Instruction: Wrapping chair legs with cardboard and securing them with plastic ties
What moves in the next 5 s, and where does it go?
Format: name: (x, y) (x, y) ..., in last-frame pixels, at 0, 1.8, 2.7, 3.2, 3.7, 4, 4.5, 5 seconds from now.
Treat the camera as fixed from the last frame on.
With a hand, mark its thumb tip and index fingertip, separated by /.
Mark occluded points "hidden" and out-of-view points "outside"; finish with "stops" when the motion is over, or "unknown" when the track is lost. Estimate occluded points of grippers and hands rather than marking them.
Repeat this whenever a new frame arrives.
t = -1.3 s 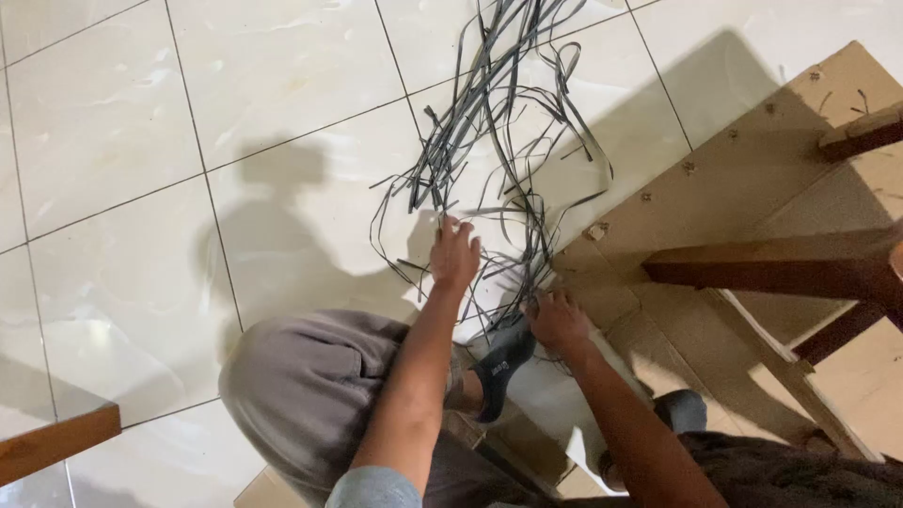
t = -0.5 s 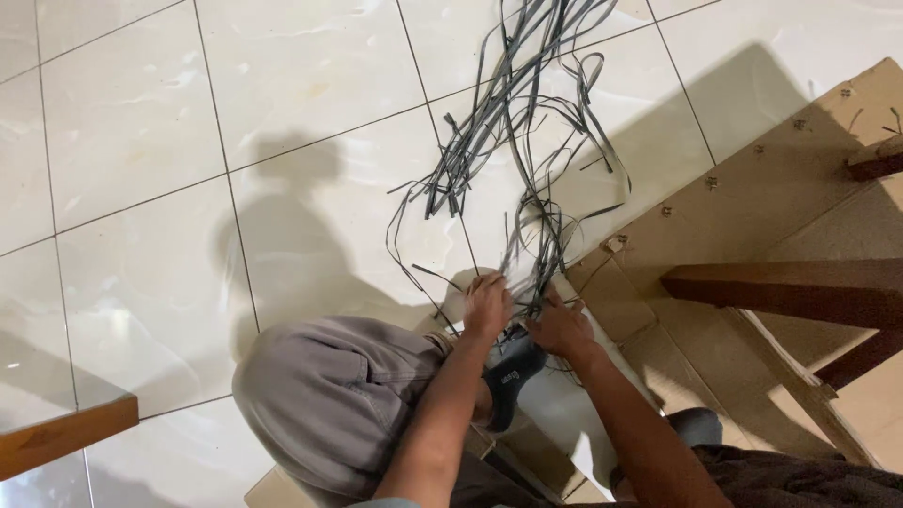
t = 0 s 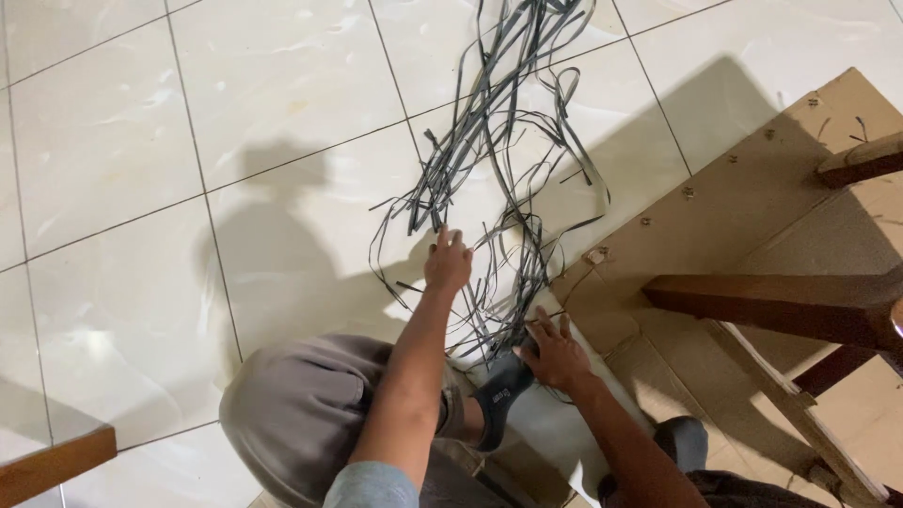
short black plastic tie: hidden (540, 311) (621, 327) (628, 385) (697, 423) (740, 452) (783, 507) (737, 499)
left hand: (469, 250)/(459, 234) (524, 296)/(527, 300) (587, 381)/(583, 379) (624, 363)/(614, 379) (697, 404)/(690, 409) (751, 430)/(742, 433) (821, 473)/(847, 468) (790, 447)/(810, 447)
right hand: (518, 352)/(529, 325) (559, 317)/(545, 308) (624, 330)/(622, 340) (633, 388)/(627, 396) (707, 440)/(697, 442) (739, 466)/(730, 473) (762, 505)/outside (735, 495)/(718, 492)

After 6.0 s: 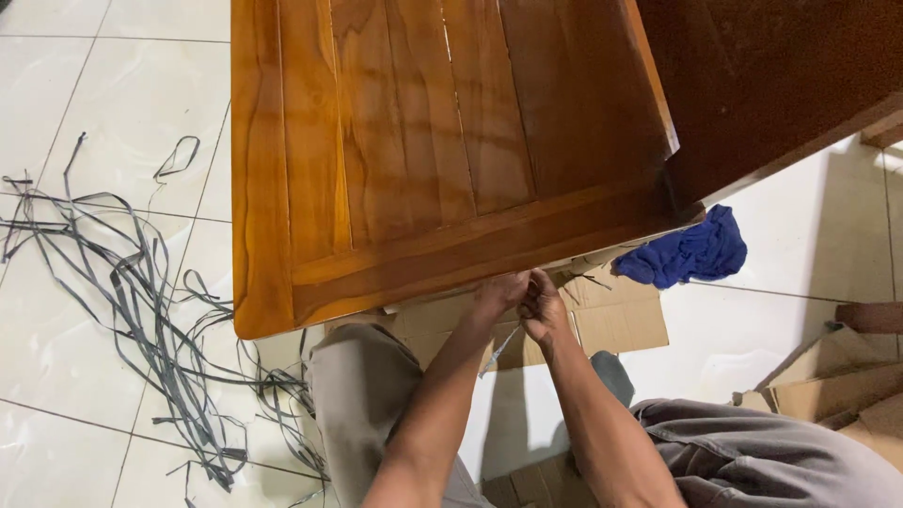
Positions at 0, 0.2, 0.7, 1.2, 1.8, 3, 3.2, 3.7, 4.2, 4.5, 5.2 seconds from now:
short black plastic tie: (519, 319) (520, 322) (527, 308) (527, 263) (525, 269) (526, 295) (525, 296) (528, 282) (527, 265) (527, 256) (527, 253)
left hand: (533, 278)/(529, 270) (533, 274)/(519, 257) (514, 264)/(514, 266) (518, 256)/(517, 261) (523, 261)/(512, 271) (527, 290)/(527, 291) (528, 285)/(525, 279) (507, 274)/(517, 262) (528, 255)/(525, 256) (531, 257)/(529, 257) (533, 242)/(518, 266)
right hand: (532, 269)/(535, 282) (529, 268)/(532, 281) (527, 272)/(530, 283) (533, 256)/(531, 265) (534, 239)/(522, 252) (529, 289)/(518, 288) (523, 288)/(521, 287) (529, 295)/(529, 298) (527, 280)/(535, 284) (524, 267)/(523, 266) (537, 256)/(545, 259)

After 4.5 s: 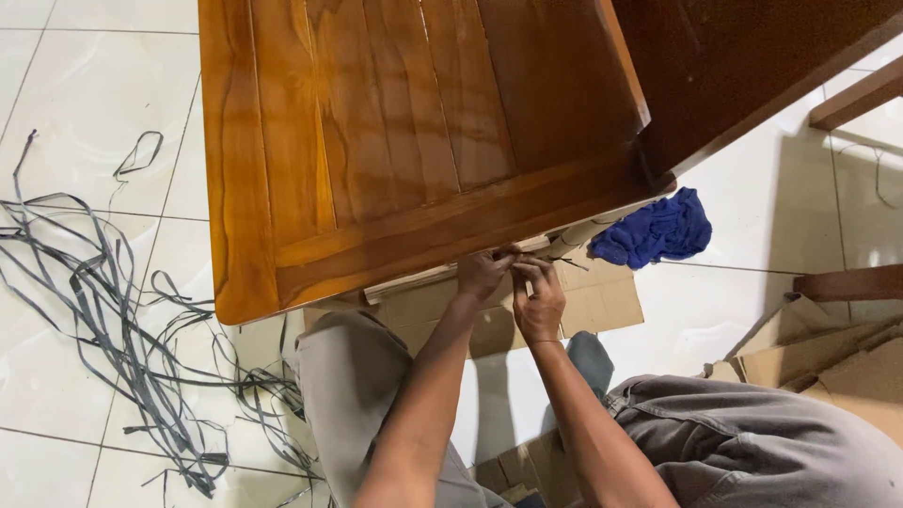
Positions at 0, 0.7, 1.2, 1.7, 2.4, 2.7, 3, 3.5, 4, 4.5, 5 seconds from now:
left hand: (519, 257)/(517, 257) (523, 242)/(507, 266) (514, 249)/(515, 249) (517, 252)/(506, 246) (502, 247)/(502, 246) (499, 237)/(499, 246) (500, 247)/(494, 245) (500, 249)/(505, 259) (503, 248)/(504, 261) (499, 254)/(503, 250) (504, 251)/(505, 240)
right hand: (514, 269)/(513, 268) (527, 256)/(534, 259) (520, 260)/(517, 256) (530, 259)/(528, 254) (529, 264)/(525, 262) (533, 282)/(534, 283) (520, 262)/(524, 265) (515, 273)/(512, 267) (515, 275)/(509, 270) (521, 267)/(525, 274) (523, 259)/(522, 249)

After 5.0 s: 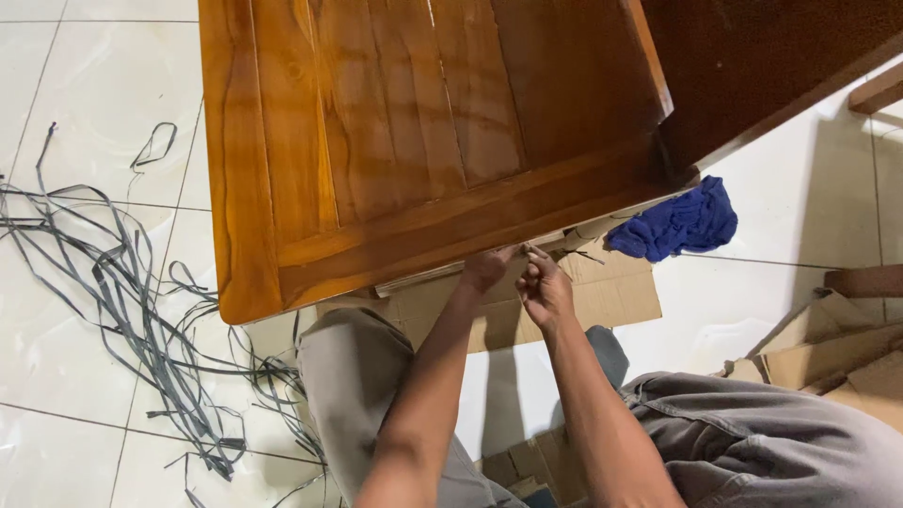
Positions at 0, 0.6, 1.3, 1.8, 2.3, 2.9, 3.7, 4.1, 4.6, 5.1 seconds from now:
left hand: (513, 247)/(515, 235) (508, 254)/(522, 241) (522, 247)/(518, 249) (527, 239)/(516, 256) (523, 240)/(510, 258) (525, 238)/(513, 253) (522, 248)/(515, 250) (522, 246)/(515, 258) (518, 240)/(512, 241) (520, 236)/(512, 242)
right hand: (531, 256)/(530, 246) (525, 254)/(525, 247) (525, 255)/(524, 251) (529, 251)/(536, 253) (522, 257)/(523, 251) (523, 256)/(523, 250) (519, 254)/(522, 249) (519, 254)/(521, 251) (522, 258)/(524, 258) (520, 258)/(523, 265)

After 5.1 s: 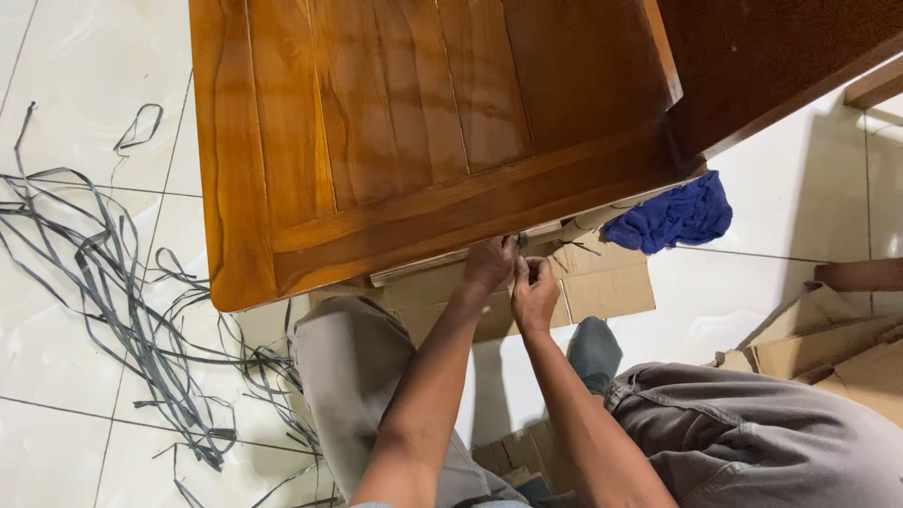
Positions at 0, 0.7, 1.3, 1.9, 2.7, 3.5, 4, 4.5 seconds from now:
short black plastic tie: (522, 243) (511, 360) stops
tangled bunch of black plastic ties: (131, 313) (131, 313) (131, 313) (131, 313) (131, 313) (236, 416) (228, 420) (210, 434)
left hand: (521, 237)/(512, 242) (515, 258)/(522, 229) (494, 280)/(499, 251) (435, 358)/(440, 346) (296, 481)/(290, 468) (332, 485)/(325, 477) (360, 485)/(356, 481) (329, 478)/(343, 471)
right hand: (520, 259)/(523, 265) (511, 291)/(510, 293) (513, 327)/(517, 330) (468, 361)/(471, 361) (402, 423)/(406, 424) (388, 487)/(403, 465) (378, 469)/(389, 460) (342, 453)/(349, 440)

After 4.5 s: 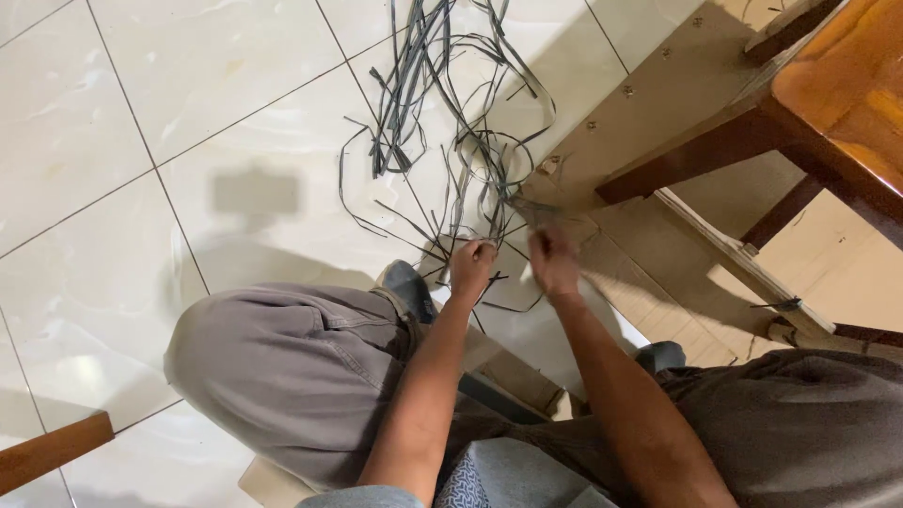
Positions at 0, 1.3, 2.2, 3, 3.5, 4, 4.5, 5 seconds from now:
short black plastic tie: hidden hidden hidden (513, 253) (532, 225) (514, 228) (533, 258) (556, 269)
tangled bunch of black plastic ties: (444, 130) (438, 147) (432, 145) (437, 146) (416, 152) stops
left hand: (488, 245)/(490, 253) (430, 225)/(436, 236) (334, 242)/(338, 233) (417, 239)/(398, 241) (458, 213)/(429, 199) (504, 207)/(502, 213) (516, 217)/(514, 221) (549, 252)/(544, 259)
right hand: (530, 238)/(535, 237) (491, 248)/(489, 257) (534, 232)/(545, 222) (508, 261)/(502, 251) (528, 218)/(537, 208) (518, 234)/(520, 233) (544, 264)/(544, 262) (572, 271)/(569, 271)

